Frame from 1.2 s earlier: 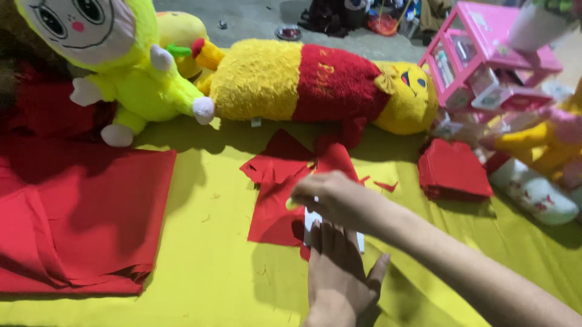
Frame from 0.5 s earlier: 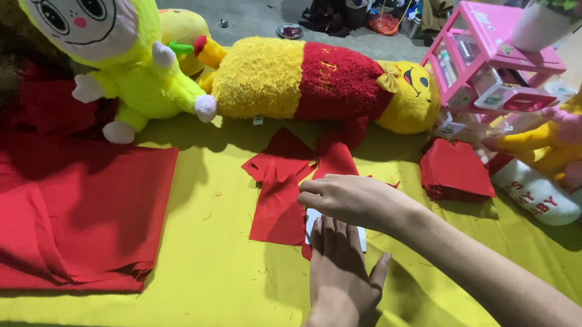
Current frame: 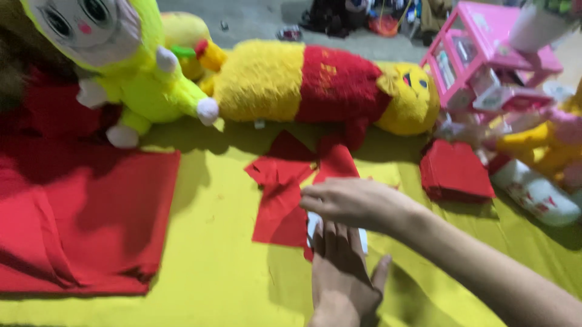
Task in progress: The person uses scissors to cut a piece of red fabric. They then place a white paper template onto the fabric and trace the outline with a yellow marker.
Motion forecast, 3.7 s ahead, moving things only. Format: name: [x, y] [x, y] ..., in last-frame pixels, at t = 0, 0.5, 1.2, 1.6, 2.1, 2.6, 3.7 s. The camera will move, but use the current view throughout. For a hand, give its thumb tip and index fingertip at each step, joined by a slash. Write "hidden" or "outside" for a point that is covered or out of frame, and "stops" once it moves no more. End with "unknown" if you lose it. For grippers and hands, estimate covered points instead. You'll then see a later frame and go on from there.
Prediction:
white paper template: [316, 222] [316, 222] [316, 222] [316, 222] [316, 222] [358, 210] [490, 159]
left hand: [388, 257]/[347, 214] [388, 256]/[347, 219] [387, 260]/[350, 242] [390, 252]/[354, 209] [358, 235]/[333, 190] [340, 239]/[312, 196] [444, 188]/[428, 163]
right hand: [306, 207]/[324, 206] [326, 212]/[328, 221] [325, 243]/[305, 238] [396, 186]/[392, 177] [355, 222]/[374, 207] [361, 220]/[375, 207] [479, 176]/[483, 175]

